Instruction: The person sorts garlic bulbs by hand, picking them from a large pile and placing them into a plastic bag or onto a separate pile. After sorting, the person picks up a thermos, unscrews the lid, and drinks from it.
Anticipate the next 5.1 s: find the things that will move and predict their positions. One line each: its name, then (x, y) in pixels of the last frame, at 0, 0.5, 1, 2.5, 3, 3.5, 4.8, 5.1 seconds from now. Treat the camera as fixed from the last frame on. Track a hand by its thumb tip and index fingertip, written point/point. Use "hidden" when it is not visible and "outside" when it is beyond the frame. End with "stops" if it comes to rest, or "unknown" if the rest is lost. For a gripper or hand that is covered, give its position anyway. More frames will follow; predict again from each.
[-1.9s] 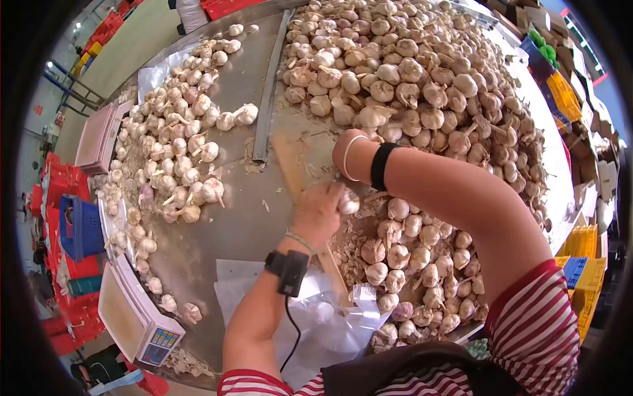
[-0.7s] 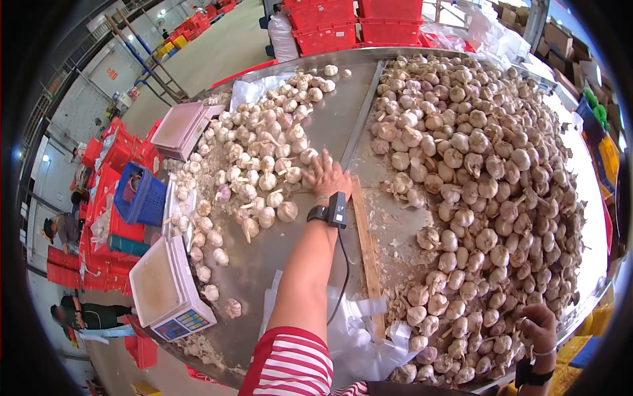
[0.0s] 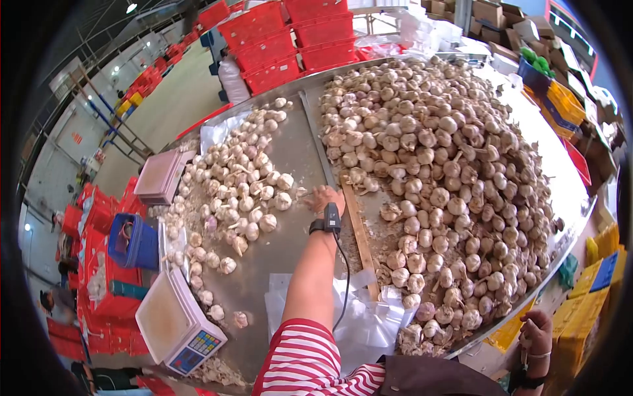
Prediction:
long-stemmed garlic bulb: (525, 335) (499, 380) hidden hidden hidden hidden hidden hidden
handful of garlic bulbs: hidden hidden hidden (457, 285) (424, 346) (313, 250) hidden hidden
handful of garlic bulbs: hidden hidden hidden hidden hidden hidden (356, 277) (315, 227)
left hand: (341, 192)/(326, 188) (367, 237)/(347, 222) (471, 276)/(474, 265) (455, 265)/(468, 270) (408, 312)/(450, 317) (327, 252)/(315, 237) (332, 262)/(361, 250) (319, 233)/(308, 226)
right hand: (527, 321)/(528, 314) (517, 371)/(509, 367) (544, 325)/(539, 319) (502, 227)/(504, 225) (456, 344)/(458, 309) (493, 283)/(491, 273) (469, 253)/(467, 236) (469, 253)/(468, 240)

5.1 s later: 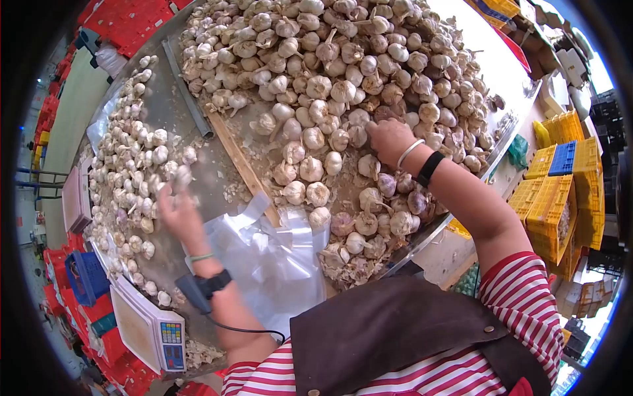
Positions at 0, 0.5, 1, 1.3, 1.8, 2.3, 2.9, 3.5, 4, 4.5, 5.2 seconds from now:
handful of garlic bulbs: hidden (374, 198) (337, 255) (321, 249) hidden hidden hidden hidden hidden hidden hidden
handful of garlic bulbs: hidden hidden hidden hidden hidden (327, 233) (297, 249) hidden hidden hidden hidden
left hand: (182, 183)/(174, 180) (373, 204)/(370, 183) (297, 225)/(359, 208) (281, 234)/(325, 219) (346, 258)/(356, 241) (332, 236)/(333, 230) (260, 233)/(296, 226) (350, 235)/(353, 218) (320, 252)/(317, 236) (341, 270)/(346, 247) (318, 254)/(317, 224)
right hand: (379, 144)/(375, 129) (394, 176)/(391, 161) (377, 221)/(373, 199) (387, 222)/(390, 182) (409, 233)/(409, 218) (418, 212)/(421, 203) (387, 203)/(388, 160) (394, 203)/(383, 180) (375, 224)/(373, 215) (530, 246)/(560, 188) unknown

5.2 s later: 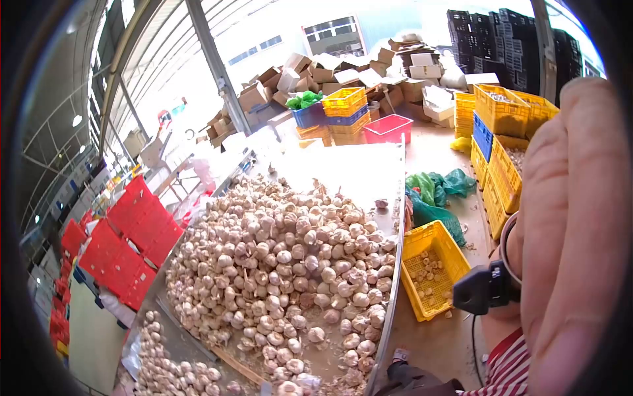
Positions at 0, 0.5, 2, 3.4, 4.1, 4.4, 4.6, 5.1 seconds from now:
pair of white garlic bulbs: hidden hidden hidden hidden hidden (285, 342) (287, 348) (335, 348)
pair of brownish garlic bulbs: hidden hidden hidden hidden hidden hidden (305, 312) (372, 331)
left hand: (294, 394)/(288, 380) (339, 383)/(334, 376) (295, 389)/(307, 378) (287, 364)/(274, 357) (312, 319)/(306, 314) (274, 336)/(284, 328) (272, 344)/(284, 332) (330, 349)/(328, 336)

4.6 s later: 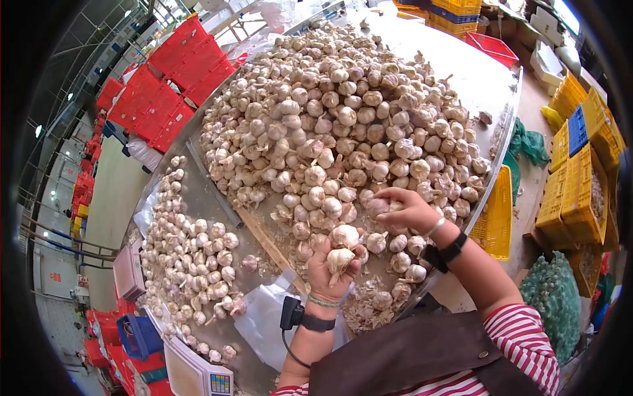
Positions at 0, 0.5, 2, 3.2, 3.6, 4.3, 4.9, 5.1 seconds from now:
pair of white garlic bulbs: (342, 248) (410, 279) hidden hidden hidden hidden hidden hidden
pair of brownish garlic bulbs: (381, 207) (450, 273) hidden hidden hidden hidden hidden hidden
handful of garlic bulbs: hidden hidden hidden (377, 310) (305, 309) hidden hidden hidden
left hand: (325, 237)/(346, 225) (406, 281)/(407, 260) (391, 212)/(385, 211) (346, 281)/(393, 282) (278, 305)/(295, 293) (338, 248)/(336, 234) (320, 230)/(316, 228) (340, 227)/(334, 218)
right hand: (386, 215)/(378, 198) (469, 268)/(438, 255) (443, 194)/(438, 178) (404, 252)/(389, 233) (384, 285)/(377, 264) (350, 245)/(349, 229) (333, 207)/(330, 192) (339, 210)/(332, 200)

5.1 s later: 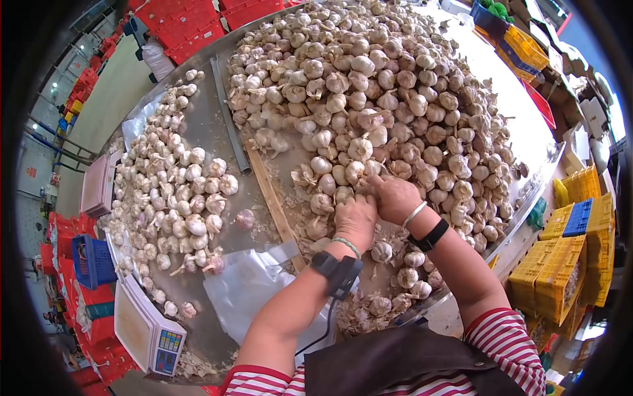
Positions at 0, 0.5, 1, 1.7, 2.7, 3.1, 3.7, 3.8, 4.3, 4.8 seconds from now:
handful of garlic bulbs: hidden (351, 257) (339, 316) hidden hidden hidden hidden hidden hidden hidden
handful of garlic bulbs: hidden hidden hidden hidden (362, 327) (194, 260) hidden hidden hidden hidden
pinkish garlic bulb: hidden hidden hidden hidden hidden hidden (458, 250) (473, 247) hidden hidden
white garlic bulb: hidden hidden hidden hidden hidden (343, 249) (345, 242) (347, 236) (340, 266) (329, 284)
left hand: (367, 216)/(364, 204) (358, 256)/(356, 239) (311, 289)/(351, 283) (316, 239)/(313, 222) (370, 324)/(386, 299) (169, 263)/(184, 250) (344, 252)/(347, 234) (352, 244)/(347, 229) (322, 247)/(350, 245) (316, 263)/(334, 265)
right hand: (376, 199)/(373, 185) (404, 241)/(406, 209) (341, 331)/(333, 294) (416, 246)/(421, 232) (359, 316)/(344, 296) (415, 260)/(415, 238) (475, 257)/(454, 232) (492, 232)/(468, 223) (428, 268)/(425, 263) (429, 266)/(428, 261)

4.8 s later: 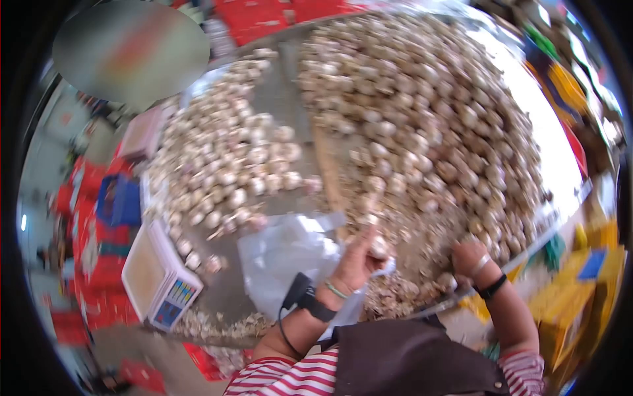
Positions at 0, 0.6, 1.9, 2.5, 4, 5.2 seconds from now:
white garlic bulb: (377, 247) (312, 279) hidden hidden hidden hidden
left hand: (369, 226)/(382, 233) (306, 274)/(317, 261) (252, 171)/(247, 157) (415, 311)/(435, 301) (460, 255)/(431, 223) (421, 219)/(416, 198)
right hand: (458, 261)/(457, 256) (312, 248)/(301, 203) (450, 300)/(452, 281) (498, 316)/(489, 310) (462, 235)/(460, 190) (500, 238)/(510, 200)

